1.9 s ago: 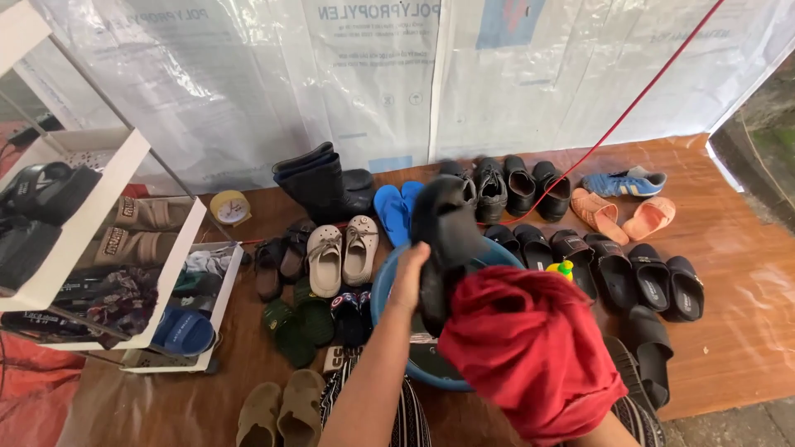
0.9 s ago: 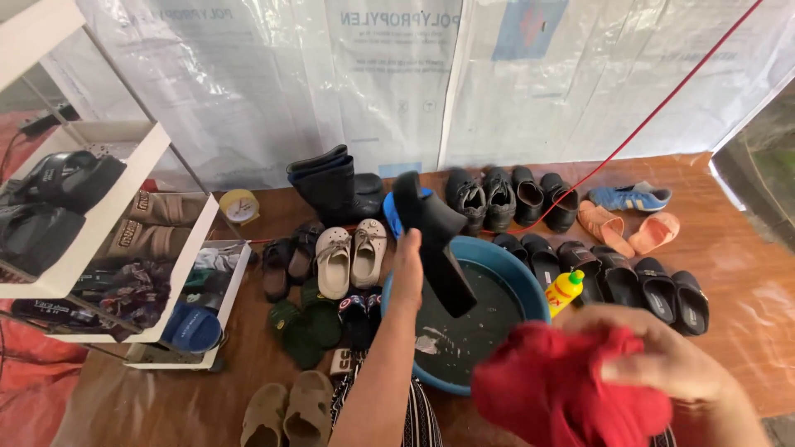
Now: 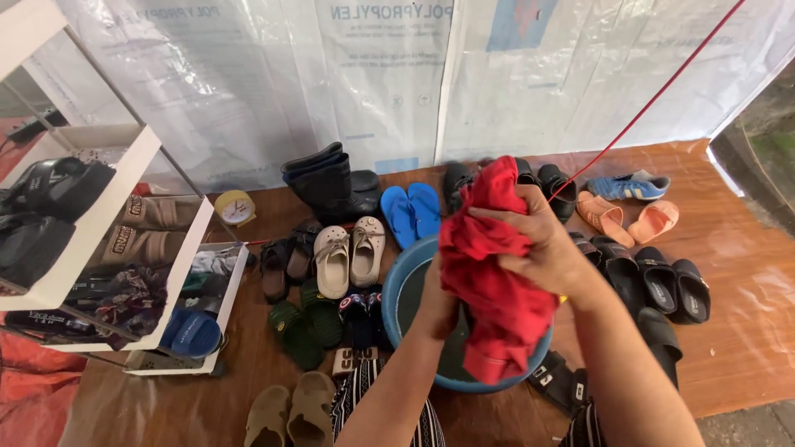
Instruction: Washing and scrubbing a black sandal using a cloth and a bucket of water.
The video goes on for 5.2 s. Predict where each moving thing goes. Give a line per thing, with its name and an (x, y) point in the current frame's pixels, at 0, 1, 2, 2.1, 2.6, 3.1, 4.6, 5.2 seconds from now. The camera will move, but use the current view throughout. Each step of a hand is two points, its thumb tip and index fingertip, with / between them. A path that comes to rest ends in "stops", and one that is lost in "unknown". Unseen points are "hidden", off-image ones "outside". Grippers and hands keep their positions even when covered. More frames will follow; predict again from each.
black slide sandal: (467, 304) (468, 268) (455, 266) (453, 267) (419, 255) (431, 260) (467, 268) (431, 237)
red cloth: (497, 271) (512, 299) (512, 333) (513, 336) (527, 375) (510, 362) (508, 322) (512, 314)
left hand: (480, 264)/(466, 253) (485, 289)/(470, 244) (481, 256)/(443, 245) (472, 251)/(444, 247) (378, 235)/(405, 224) (390, 244)/(418, 231) (449, 252)/(417, 225) (410, 227)/(395, 204)
right hand: (488, 259)/(477, 210) (499, 298)/(488, 268) (499, 334)/(469, 280) (499, 337)/(463, 287) (516, 367)/(473, 328) (513, 343)/(465, 299) (499, 275)/(502, 252) (492, 291)/(491, 249)

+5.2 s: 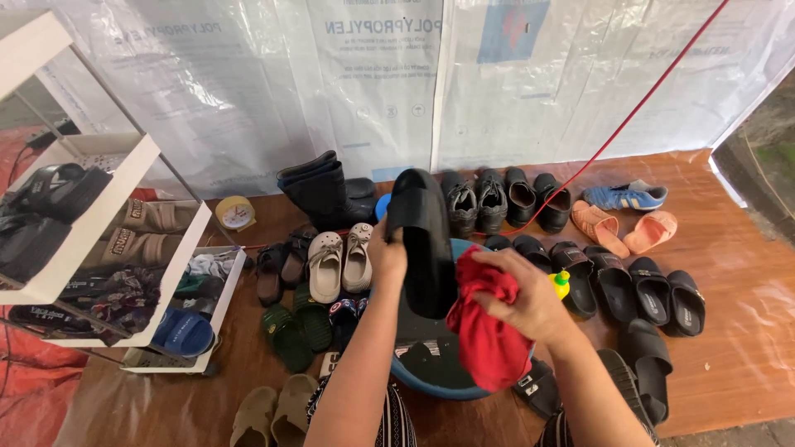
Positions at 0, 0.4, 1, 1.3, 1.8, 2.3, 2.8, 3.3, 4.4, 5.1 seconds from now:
black slide sandal: (421, 243) (450, 273) (432, 259) (406, 247) (455, 282) (469, 304) (430, 267) (441, 249) (466, 260) (508, 231)
red cloth: (489, 320) (482, 315) (483, 330) (488, 384) (530, 282) (521, 314) (538, 329) (454, 337) (492, 340) (518, 276)
left hand: (400, 233)/(386, 210) (443, 254)/(446, 234) (410, 248)/(412, 232) (380, 238)/(373, 226) (433, 261)/(454, 236) (446, 279)/(467, 256) (407, 271)/(406, 227) (419, 277)/(405, 223) (444, 286)/(436, 237) (513, 312)/(517, 283)
right hand: (471, 297)/(471, 255) (487, 267)/(487, 249) (462, 306)/(458, 282) (468, 355)/(460, 331) (509, 278)/(552, 215) (493, 292)/(490, 261) (521, 311)/(508, 267) (448, 329)/(450, 288) (479, 312)/(477, 253) (522, 265)/(550, 240)

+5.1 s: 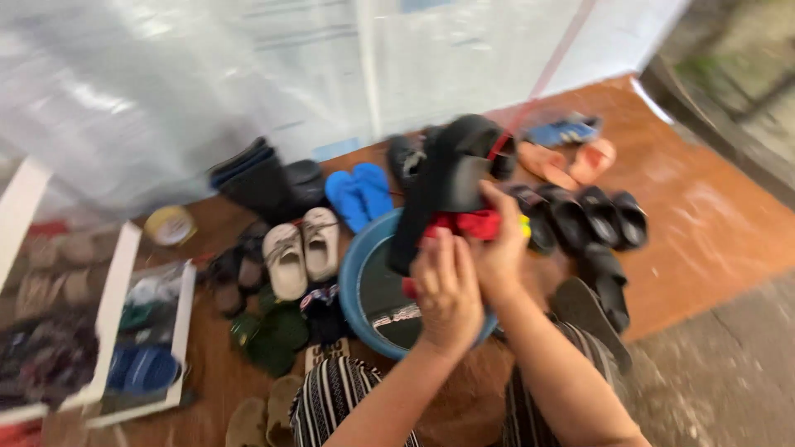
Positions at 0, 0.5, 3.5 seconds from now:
black slide sandal: (443, 186) (441, 180) (561, 286)
red cloth: (462, 230) (444, 256) (274, 337)
left hand: (464, 267)/(462, 238) (442, 243)/(370, 204) (309, 345)/(298, 347)
right hand: (465, 217)/(486, 187) (447, 245)/(490, 201) (572, 278)/(581, 291)

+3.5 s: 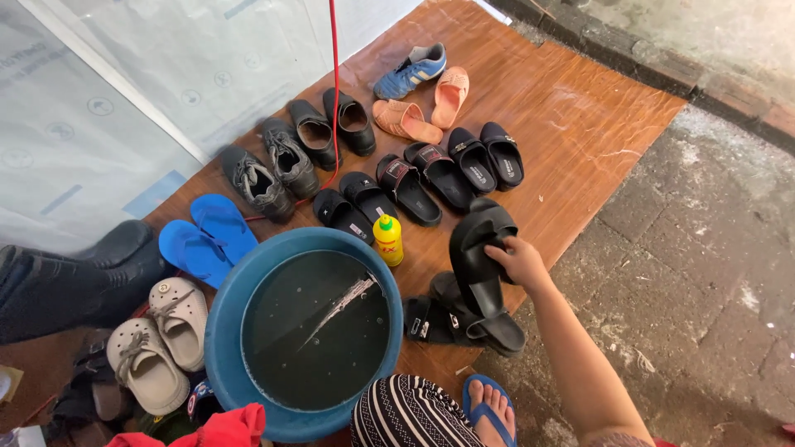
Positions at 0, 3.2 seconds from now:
red cloth: (205, 432) outside
black two-strap buckle sandal: (487, 323) (511, 289)
left hand: (253, 417)/(241, 425) outside
right hand: (488, 245)/(502, 255) (534, 331)/(564, 315)

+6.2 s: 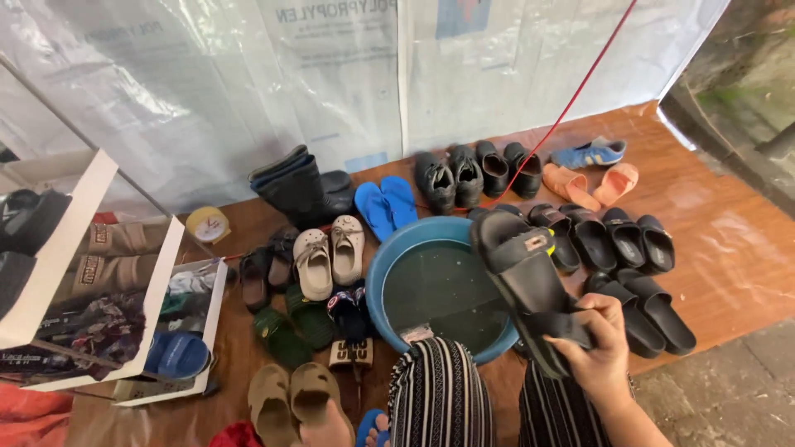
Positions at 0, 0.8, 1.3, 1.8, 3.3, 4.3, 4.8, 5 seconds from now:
black two-strap buckle sandal: (527, 288) (451, 244) (428, 248) (426, 244) (413, 276) (356, 258) (338, 250) (334, 241)
left hand: (335, 383)/(307, 403) (350, 291)/(344, 276) (401, 226)/(410, 222) (373, 227)/(366, 218) (366, 230)/(385, 226) (322, 224)/(308, 233) (290, 221)/(288, 258) (269, 223)/(274, 252)
right hand: (549, 331)/(569, 325) (475, 293)/(493, 271) (439, 307)/(445, 294) (437, 277)/(448, 282) (458, 261)/(463, 254) (475, 337)/(474, 338) (505, 318)/(509, 314) (522, 316)/(529, 322)

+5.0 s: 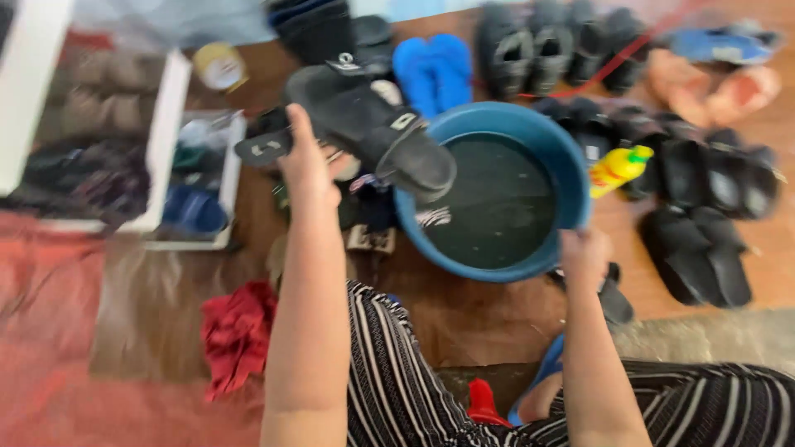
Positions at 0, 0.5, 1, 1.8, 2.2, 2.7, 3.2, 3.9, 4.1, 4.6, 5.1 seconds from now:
black two-strap buckle sandal: (369, 130) (305, 139) (332, 195) (430, 194) (446, 189) (459, 171) (483, 178) (486, 165) stops
thin black scrubbing brush: hidden (377, 243) (423, 228) (500, 201) (486, 163) (496, 150) (490, 156) (521, 159) (517, 152) (527, 155) (522, 156)
left hand: (288, 98)/(294, 136) (217, 120)/(244, 140) (289, 157)/(304, 165) (424, 145)/(417, 157) (438, 151)/(429, 156) (445, 162)/(446, 145) (475, 165)/(468, 145) (470, 155)/(458, 134) stops
right hand: (563, 237)/(568, 243) (399, 263)/(398, 246) (376, 276)/(378, 269) (501, 224)/(500, 216) (507, 198)/(505, 170) (511, 202)/(516, 175) (500, 210)/(507, 185) (527, 199)/(531, 177) (527, 201)/(531, 179) (533, 199)/(537, 178) (525, 203)/(529, 180)

